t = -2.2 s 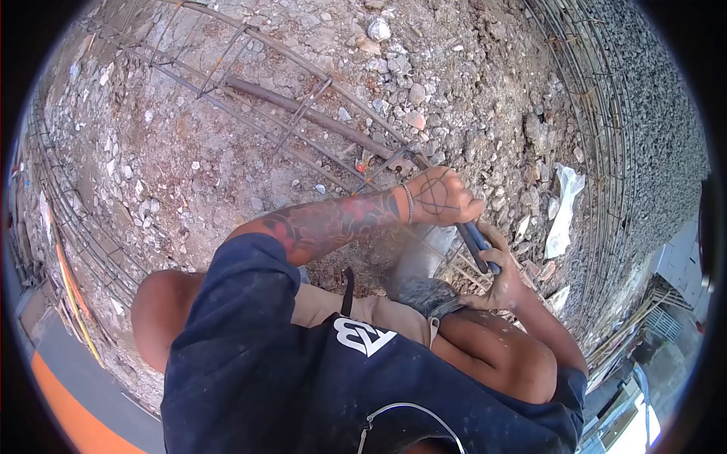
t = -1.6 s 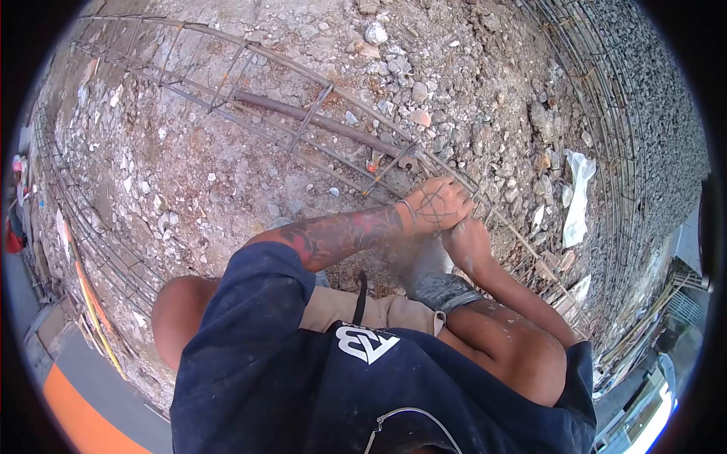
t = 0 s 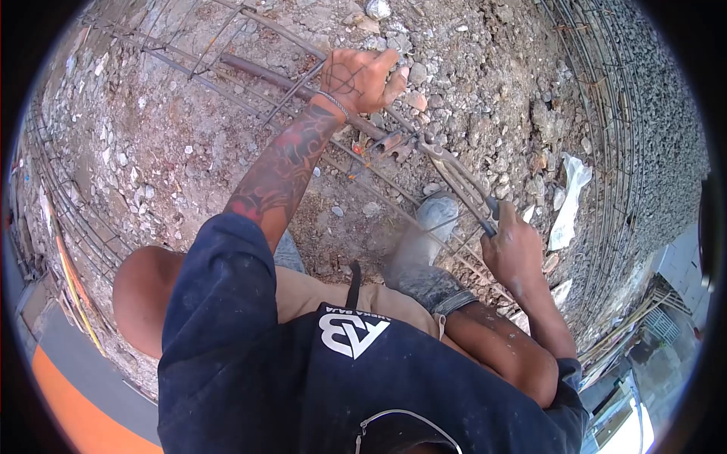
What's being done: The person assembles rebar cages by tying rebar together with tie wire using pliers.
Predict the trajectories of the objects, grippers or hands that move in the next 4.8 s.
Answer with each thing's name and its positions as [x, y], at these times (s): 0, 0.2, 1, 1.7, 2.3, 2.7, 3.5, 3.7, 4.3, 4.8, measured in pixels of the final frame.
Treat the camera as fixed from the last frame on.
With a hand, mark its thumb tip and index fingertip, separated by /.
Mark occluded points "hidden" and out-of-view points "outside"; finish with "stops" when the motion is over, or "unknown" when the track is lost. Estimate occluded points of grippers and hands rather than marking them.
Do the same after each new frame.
long steel pliers with a blue handle: [463, 185] [453, 201] [482, 123] [457, 124] [435, 171] [418, 195] [393, 223] [393, 223] [393, 223] [380, 209]
long rebar cage with stirrups: [293, 93] [291, 94] [303, 83] [302, 80] [306, 79] [299, 85] [300, 86] [298, 87] [305, 85] [298, 82]
left hand: [408, 72]/[388, 65] [407, 71]/[386, 65] [411, 59]/[396, 56] [410, 58]/[394, 57] [417, 83]/[410, 76] [414, 113]/[421, 109] [417, 122]/[417, 117] [415, 123]/[417, 118] [420, 115]/[418, 109] [413, 75]/[410, 63]
right hand: [491, 233]/[496, 221] [466, 250]/[463, 245] [510, 123]/[517, 122] [485, 112]/[489, 108] [453, 229]/[463, 206] [438, 244]/[445, 219] [431, 144]/[426, 132] [425, 125]/[410, 139] [426, 139]/[429, 135] [392, 207]/[388, 190]

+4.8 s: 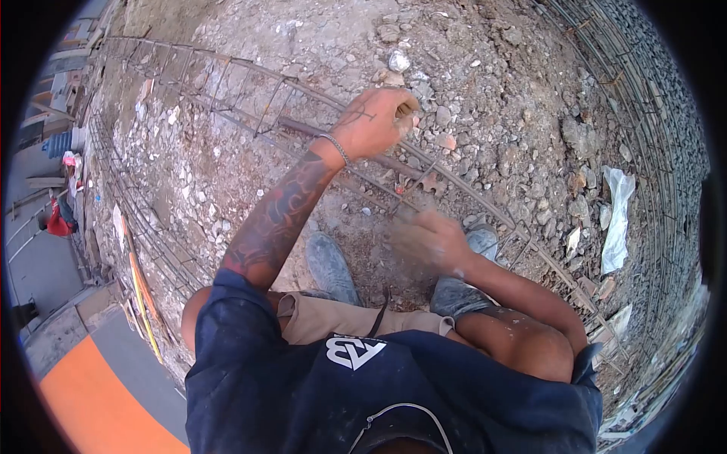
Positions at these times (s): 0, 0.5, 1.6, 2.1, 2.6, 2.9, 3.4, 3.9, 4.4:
long steel pliers with a blue handle: [418, 241] [423, 251] [428, 265] [431, 260] [433, 276] [420, 269] [408, 268] [404, 255] [412, 255]
left hand: [413, 124]/[411, 113] [372, 218]/[381, 199] [402, 257]/[412, 248] [417, 236]/[411, 249] [420, 230]/[411, 245] [410, 246]/[406, 254] [389, 196]/[396, 213] [391, 196]/[397, 207] [389, 196]/[396, 205]
right hand: [417, 236]/[412, 221] [429, 271]/[427, 247] [402, 275]/[415, 293] [400, 270]/[413, 283] [401, 280]/[405, 291] [389, 283]/[397, 296] [379, 278]/[391, 273] [369, 268]/[384, 264] [377, 266]/[395, 255]

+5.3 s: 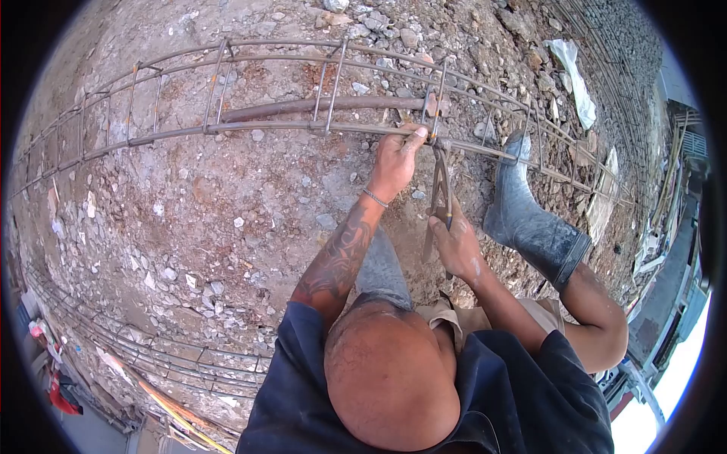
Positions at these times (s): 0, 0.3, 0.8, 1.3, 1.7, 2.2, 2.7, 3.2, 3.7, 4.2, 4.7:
long steel pliers with a blue handle: [442, 191] [438, 195] [431, 213] [450, 195] [539, 68] outside outside outside outside outside outside
left hand: [424, 131]/[427, 136] [427, 134]/[421, 140] [341, 121]/[312, 132] [326, 116]/[311, 132] [321, 120]/[311, 138] [300, 132]/[285, 147] outside/[291, 6] outside outside outside outside
right hand: [436, 221]/[448, 188] [432, 220]/[444, 190] [432, 239]/[431, 208] [469, 233]/[455, 195] [548, 83]/[538, 76] [477, 20]/[465, 14] outside outside outside outside outside

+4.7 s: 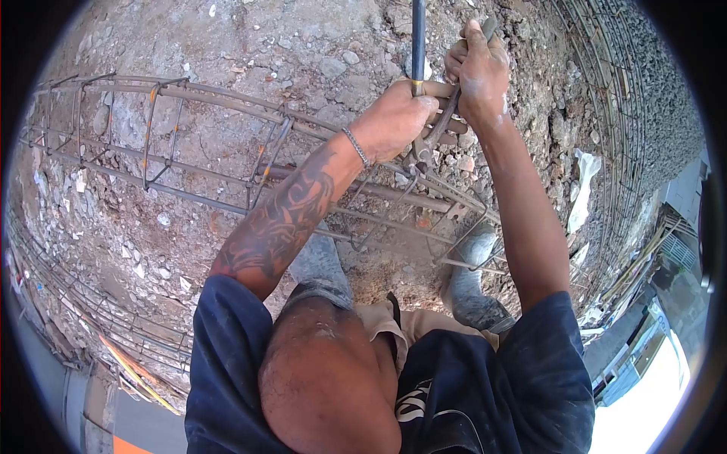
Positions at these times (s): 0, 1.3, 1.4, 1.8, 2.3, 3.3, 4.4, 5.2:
long steel pliers with a blue handle: [432, 102] [486, 174] [485, 185] [534, 203] [485, 161] [493, 334] [421, 295] [416, 290]
long rebar cage with stirrups: [375, 199] [375, 199] [375, 199] [375, 199] [375, 199] [382, 188] [400, 220] [393, 205]
left hand: [435, 107]/[461, 100] [487, 171]/[481, 173] [484, 182]/[479, 184] [530, 204]/[517, 197] [470, 168]/[459, 155] [388, 222]/[377, 184] [459, 244]/[448, 240] [469, 230]/[451, 223]
right hand: [473, 25]/[469, 39] [539, 152]/[535, 154] [531, 169]/[529, 176] [610, 202]/[600, 195] [629, 228]/[542, 172] [474, 359]/[477, 358] [418, 304]/[409, 301] [410, 309]/[405, 302]

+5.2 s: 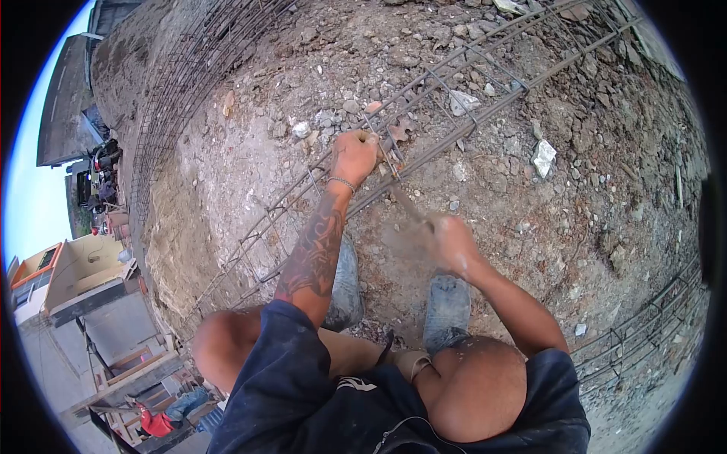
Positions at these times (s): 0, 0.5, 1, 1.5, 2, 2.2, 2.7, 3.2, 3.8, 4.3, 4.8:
long steel pliers with a blue handle: [413, 213] [452, 218] [426, 205] [427, 217] [439, 206] [439, 210] [488, 204] [452, 215] [445, 181] [455, 194] [425, 224]
left hand: [373, 137]/[368, 150] [391, 151]/[393, 163] [387, 144]/[389, 148] [386, 145]/[393, 161] [385, 146]/[391, 160] [386, 146]/[392, 159] [388, 146]/[393, 160] [426, 195]/[405, 197] [433, 155]/[445, 163] [437, 169]/[447, 173] [431, 203]/[429, 211]
right hand: [428, 233]/[433, 232] [456, 249]/[466, 241] [432, 235]/[435, 230] [429, 243]/[435, 232] [439, 231]/[447, 222] [434, 238]/[447, 239] [487, 229]/[498, 225] [447, 233]/[455, 222] [453, 193]/[459, 179] [469, 207]/[483, 207] [419, 245]/[425, 247]

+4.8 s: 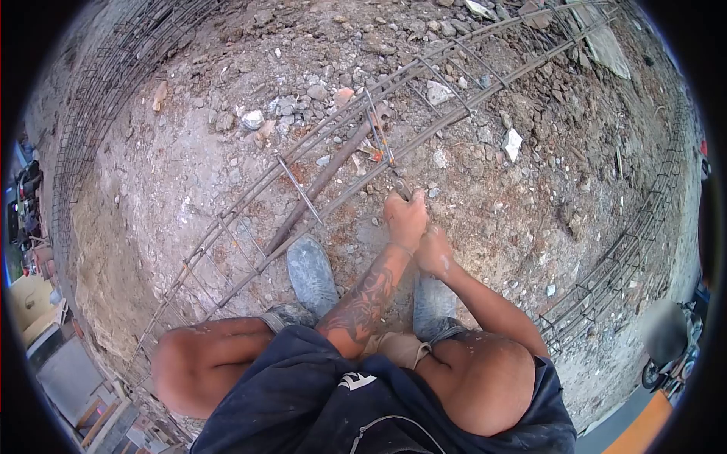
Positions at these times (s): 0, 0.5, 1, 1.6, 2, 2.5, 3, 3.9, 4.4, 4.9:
long steel pliers with a blue handle: [412, 213] [440, 204] [439, 167] [430, 214] [441, 211] [452, 181] [449, 168] [476, 190] stops
left hand: [417, 191]/[414, 200] [432, 172]/[438, 186] [368, 103]/[350, 88] [369, 110]/[354, 90] [367, 108]/[352, 91] [366, 112]/[355, 92] [359, 107]/[352, 88] [391, 130]/[389, 126] [393, 143]/[386, 142] [385, 184]/[398, 176]
right hand: [410, 236]/[414, 237] [445, 223]/[454, 226] [454, 199]/[483, 207] [432, 246]/[436, 259] [443, 225]/[445, 236] [467, 190]/[469, 189] [458, 179]/[468, 178] [416, 165]/[419, 156] [404, 148]/[401, 144] [406, 166]/[393, 178]

